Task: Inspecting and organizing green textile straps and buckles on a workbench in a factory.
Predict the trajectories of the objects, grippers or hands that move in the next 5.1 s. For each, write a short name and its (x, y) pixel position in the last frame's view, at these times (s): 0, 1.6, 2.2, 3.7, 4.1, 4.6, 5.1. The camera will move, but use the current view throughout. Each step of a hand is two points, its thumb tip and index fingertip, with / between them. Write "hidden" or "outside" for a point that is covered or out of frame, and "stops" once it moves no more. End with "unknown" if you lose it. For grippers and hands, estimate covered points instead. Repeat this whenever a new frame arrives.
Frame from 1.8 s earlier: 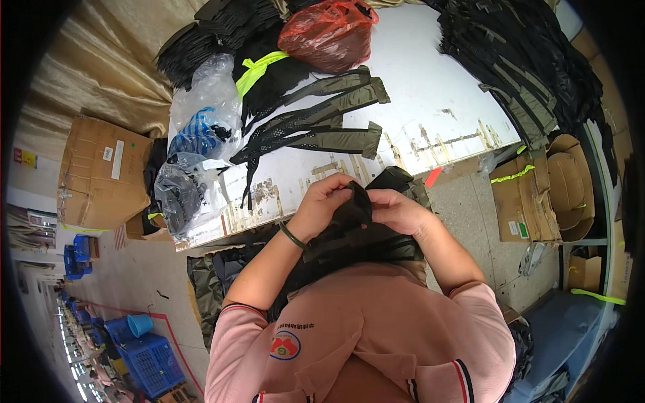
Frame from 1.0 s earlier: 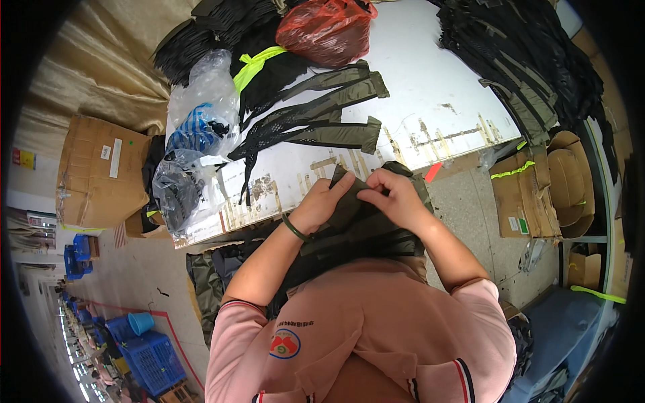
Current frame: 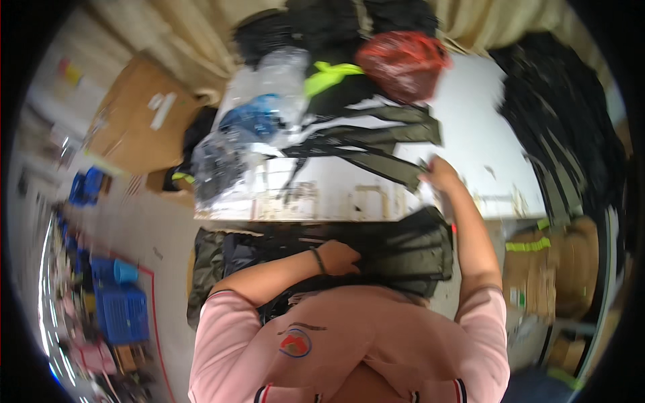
green and black mesh strap: (371, 161) (392, 256) (367, 243) (396, 235) hidden hidden hidden
green and black mesh strap: (378, 135) (378, 135) (378, 135) (378, 135) (385, 138) (386, 209) (386, 231)
left hand: (358, 274)/(351, 265) (428, 221)/(422, 211) (414, 203)/(418, 198) (340, 274)/(329, 267) (341, 270)/(328, 257) (415, 190)/(418, 178) (417, 213)/(407, 210)
right hand: (422, 178)/(432, 168) (446, 179)/(443, 183) (430, 226)/(425, 198) (464, 220)/(472, 221) (430, 136)/(441, 139) (431, 199)/(437, 193) (428, 208)/(427, 198)

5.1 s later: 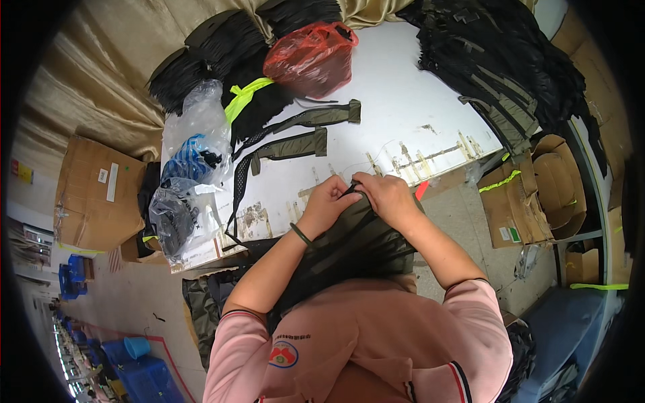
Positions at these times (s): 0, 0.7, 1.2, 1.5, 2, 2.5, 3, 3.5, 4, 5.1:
green and black mesh strap: (338, 224) (336, 234) (327, 225) (331, 230) (338, 229) (358, 230) (342, 231) hidden hidden hidden
green and black mesh strap: (282, 149) (282, 149) (282, 149) (282, 149) (282, 149) (282, 149) (282, 149) (298, 158) (322, 202) (334, 234)
left hand: (359, 196)/(348, 198) (347, 212)/(345, 208) (328, 194)/(335, 188) (347, 206)/(349, 204) (341, 198)/(351, 215) (330, 271)/(317, 265) (326, 223)/(316, 222) (308, 162)/(302, 153) (337, 192)/(333, 182) (341, 209)/(341, 205)
right hand: (369, 188)/(364, 179) (362, 195)/(360, 199) (353, 209)/(352, 206) (359, 197)/(362, 192) (351, 204)/(357, 195) (408, 205)/(417, 207) (374, 240)/(372, 218) (382, 208)/(384, 193) (363, 170)/(357, 157) (356, 200)/(354, 204)

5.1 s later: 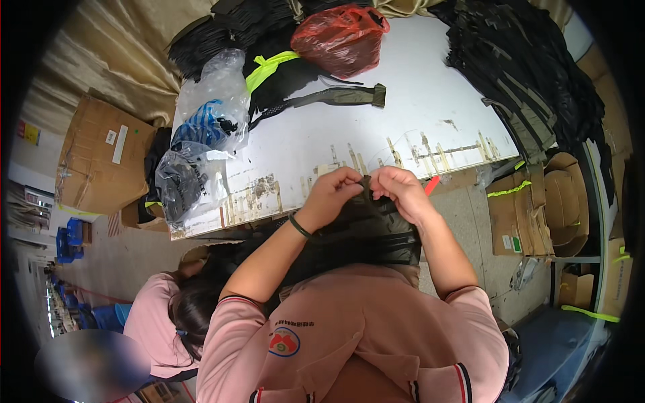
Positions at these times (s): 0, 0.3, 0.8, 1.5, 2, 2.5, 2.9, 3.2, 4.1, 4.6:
green and black mesh strap: (355, 212) (349, 206) (350, 205) (373, 206) (365, 208) hidden hidden hidden hidden hidden
green and black mesh strap: (332, 96) (332, 96) (332, 96) (332, 96) (333, 95) (339, 119) (357, 177) (370, 200) (373, 207) (354, 208)
left hand: (360, 189)/(360, 186) (351, 181)/(360, 178) (366, 176)/(361, 188) (332, 220)/(324, 213) (341, 242)/(340, 229) (344, 207)/(342, 192) (375, 164)/(377, 150) (383, 171)/(375, 172) (379, 186)/(375, 179) (357, 176)/(367, 175)
right hand: (376, 182)/(374, 187) (371, 200)/(365, 194) (378, 185)/(383, 182) (435, 186)/(440, 175) (384, 105)/(398, 103) (392, 125)/(402, 127) (392, 173)/(404, 168) (395, 169)/(396, 152) (394, 166)/(390, 168) (376, 192)/(372, 186)

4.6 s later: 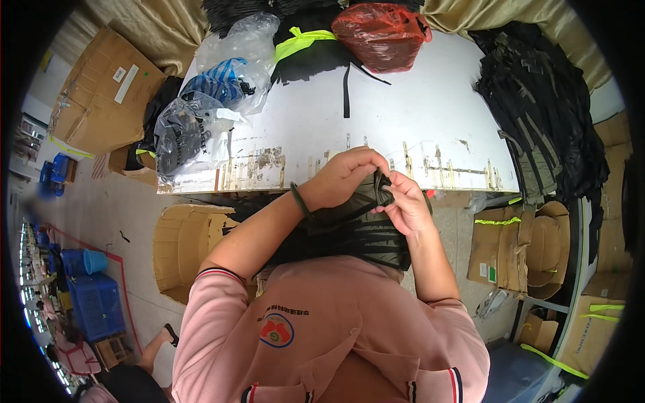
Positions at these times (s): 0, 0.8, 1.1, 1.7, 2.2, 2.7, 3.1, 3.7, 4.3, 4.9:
green and black mesh strap: (361, 201) (357, 194) (374, 199) (367, 209) hidden hidden hidden hidden hidden hidden
stack of green and black straps: (338, 238) (338, 238) (338, 238) (338, 238) (338, 238) (338, 238) (338, 238) (323, 233) (317, 236) (354, 90)
short black webbing strip: (346, 93) (346, 93) (346, 93) (346, 93) (382, 95) (354, 61) (346, 67) (329, 79) (329, 79) hidden
thin black webbing strip: (374, 77) (374, 77) (374, 77) (374, 77) (359, 71) (351, 58) hidden hidden hidden hidden
left hand: (374, 171)/(384, 172) (372, 167)/(374, 182) (355, 216)/(351, 213) (330, 247)/(321, 242) (328, 248)/(322, 244) (330, 247)/(322, 242) (332, 249)/(328, 241) (325, 273)/(331, 273) (309, 245)/(330, 244) (366, 99)/(385, 95)
right hand: (386, 190)/(384, 184) (390, 179)/(393, 173) (419, 177)/(422, 171) (377, 108)/(391, 102) (362, 78)/(363, 75) (352, 64)/(352, 64) (299, 55)/(302, 55) (320, 209)/(331, 187) (301, 225)/(320, 228) (350, 66)/(364, 70)

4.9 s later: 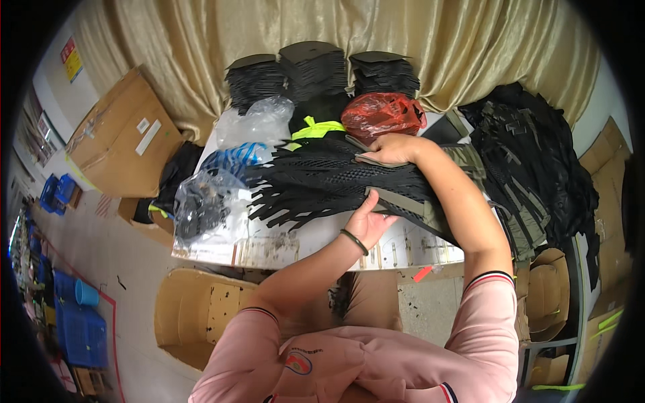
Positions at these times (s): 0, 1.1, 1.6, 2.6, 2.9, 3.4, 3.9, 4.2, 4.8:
clear plastic bag of black buckles: (210, 207) (206, 213) (223, 209) stops
clear plastic scrap: hidden hidden (278, 208) (289, 221) (372, 273) (390, 319) (153, 244) (158, 246) hidden
green and black mesh strap: hidden (384, 224) (384, 224) (384, 224) (384, 224) (384, 224) (389, 224) (393, 228) (377, 240)
left hand: (375, 191)/(390, 185) (174, 209)/(164, 213) (184, 196)/(187, 194) (259, 237)/(250, 216) (254, 230)/(251, 219) (347, 300)/(363, 271) (164, 266)/(161, 257) (219, 254)/(215, 243) (337, 253)/(342, 239)
right hand: (361, 160)/(372, 162) (281, 256)/(271, 227) (258, 261)/(252, 236) (306, 230)/(305, 226) (390, 274)/(386, 272) (415, 323)/(412, 319) (349, 234)/(349, 223) (361, 227)/(365, 215) (378, 245)/(374, 234)

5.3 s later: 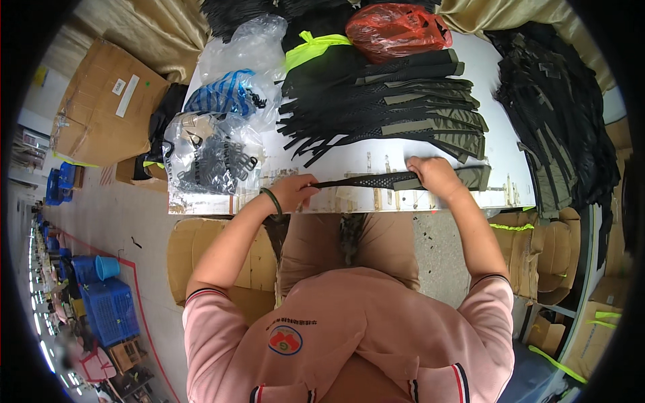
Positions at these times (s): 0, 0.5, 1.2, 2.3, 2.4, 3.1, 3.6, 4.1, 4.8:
green and black mesh strap: (405, 180) (403, 187) (410, 181) (419, 189) (417, 188) (415, 188) (418, 198) (420, 195) (423, 193)
black plastic buckle: hidden hidden hidden hidden hidden (250, 158) (321, 179) (318, 177) (330, 178)
left hand: (316, 188)/(316, 192) (315, 194)/(317, 189) (314, 171)/(313, 175) (338, 257)/(341, 250) (310, 215)/(312, 209) (257, 164)/(254, 159) (311, 177)/(313, 180) (309, 177)/(311, 179) (319, 175)/(327, 176)
right hand: (420, 173)/(414, 167) (343, 185)/(344, 185) (346, 172)/(346, 172) (331, 178)/(331, 180) (330, 181)/(329, 181) (326, 181)/(326, 180) (337, 182)/(332, 179) (340, 174)/(331, 169) (339, 179)/(334, 181)

